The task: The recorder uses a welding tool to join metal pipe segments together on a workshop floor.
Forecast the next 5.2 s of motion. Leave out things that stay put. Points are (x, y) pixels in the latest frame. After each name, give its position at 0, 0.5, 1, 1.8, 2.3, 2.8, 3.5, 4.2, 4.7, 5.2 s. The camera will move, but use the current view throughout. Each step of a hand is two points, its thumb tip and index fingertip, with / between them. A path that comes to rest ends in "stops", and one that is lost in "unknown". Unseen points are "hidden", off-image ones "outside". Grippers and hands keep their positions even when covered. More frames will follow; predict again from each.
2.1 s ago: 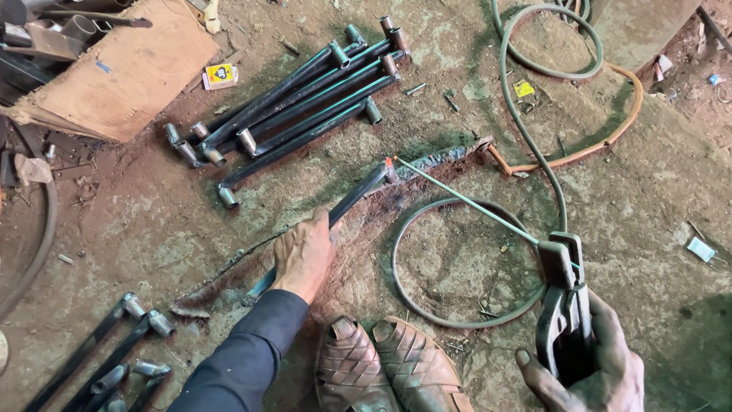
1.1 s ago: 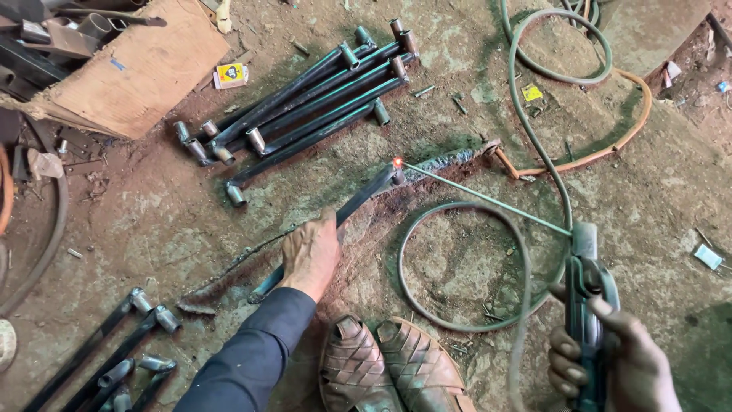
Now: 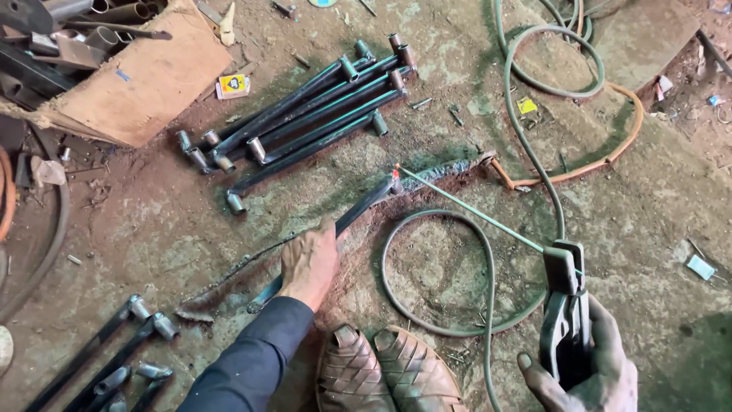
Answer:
welding electrode holder with rod: (566, 311) (566, 311) (568, 310) (570, 310) (561, 303) (564, 298) (608, 304) (682, 310) hidden hidden
dark metal pipe with end sleeves: (329, 235) (328, 234) (326, 235) (326, 233) (326, 234) (326, 233) (326, 232) (335, 231) (343, 237) (352, 253)
left hand: (342, 231)/(325, 232) (336, 233)/(325, 234) (327, 239)/(323, 229) (340, 233)/(322, 224) (336, 231)/(322, 231) (332, 236)/(320, 231) (344, 229)/(328, 233) (326, 242)/(319, 220) (336, 253)/(331, 228) (373, 228)/(365, 250)
right hand: (530, 357)/(585, 298) (534, 356)/(583, 297) (533, 356)/(586, 296) (535, 356)/(587, 294) (527, 350)/(567, 290) (530, 345)/(566, 296) (560, 347)/(609, 300) (614, 339)/(667, 319) unknown

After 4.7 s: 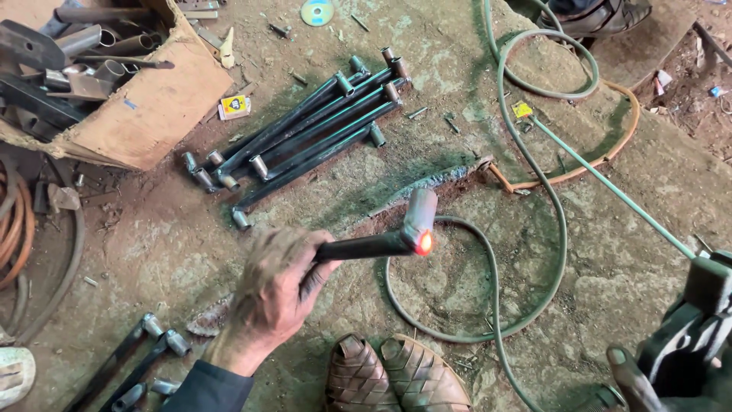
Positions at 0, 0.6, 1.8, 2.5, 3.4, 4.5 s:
dark metal pipe with end sleeves: (341, 250) (354, 266) (340, 254) stops
left hand: (334, 264)/(329, 241) (373, 241)/(366, 262) (371, 237)/(349, 262) (366, 239)/(346, 265) (365, 237)/(345, 255) (337, 263)/(364, 238)

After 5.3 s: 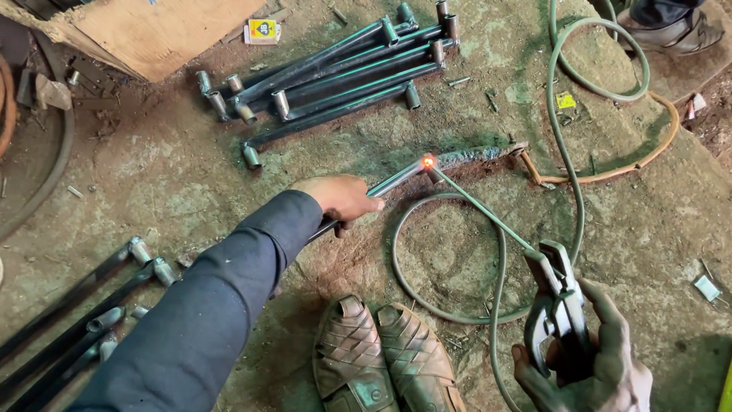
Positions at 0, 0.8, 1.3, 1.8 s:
left hand: (382, 204)/(351, 222) (381, 203)/(349, 220) (355, 217)/(367, 210) (346, 226)/(376, 207)

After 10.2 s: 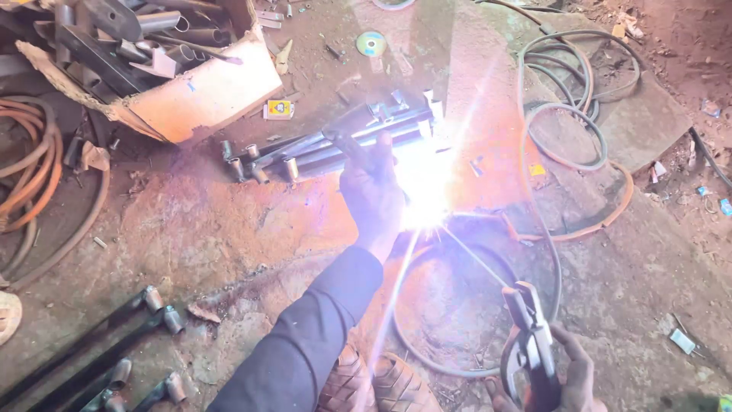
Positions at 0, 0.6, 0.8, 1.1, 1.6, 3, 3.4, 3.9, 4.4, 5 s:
dark metal pipe with end sleeves: (372, 169) (374, 169) (373, 171) (370, 173) (375, 175) (375, 173) (374, 173) (375, 170) (378, 178) (381, 182)
left hand: (386, 139)/(378, 143) (385, 137)/(392, 166) (385, 138)/(390, 160) (382, 142)/(385, 165) (386, 141)/(393, 172) (386, 140)/(392, 167) (383, 138)/(391, 166) (382, 140)/(388, 167) stops
right hand: (497, 374)/(558, 327) (505, 376)/(573, 323) (502, 380)/(569, 329) (497, 389)/(562, 327) (504, 389)/(572, 329) (503, 393)/(583, 331) (501, 386)/(582, 323) (505, 389)/(581, 322) (499, 386)/(572, 320) (498, 389)/(563, 321)

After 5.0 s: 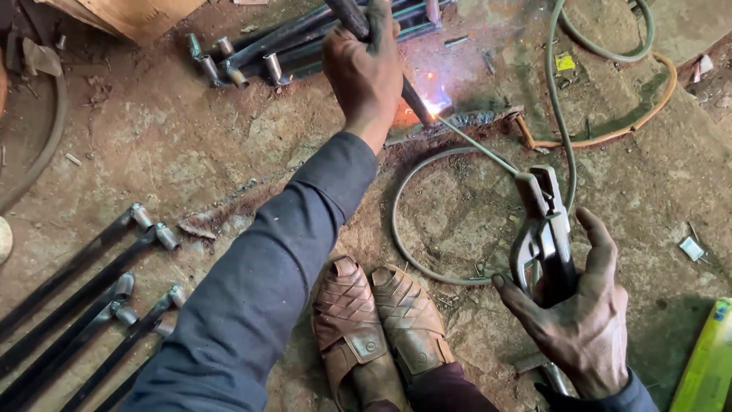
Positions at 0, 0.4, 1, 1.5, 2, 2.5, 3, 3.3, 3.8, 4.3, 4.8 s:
welding electrode holder with rod: (543, 235) (558, 236) (566, 228) (574, 226) (576, 227) (577, 224) (541, 236) (616, 237) (563, 233) stops
dark metal pipe with end sleeves: (382, 53) (377, 54) (374, 47) (374, 46) (373, 48) (370, 48) (370, 50) (372, 48) (369, 52) stops
right hand: (506, 282)/(587, 213) (511, 283)/(602, 216) (521, 272)/(593, 219) (530, 267)/(581, 227) (532, 269)/(589, 224) (532, 269)/(588, 224) (510, 282)/(592, 215) (605, 246)/(589, 231) (518, 278)/(594, 216) stops

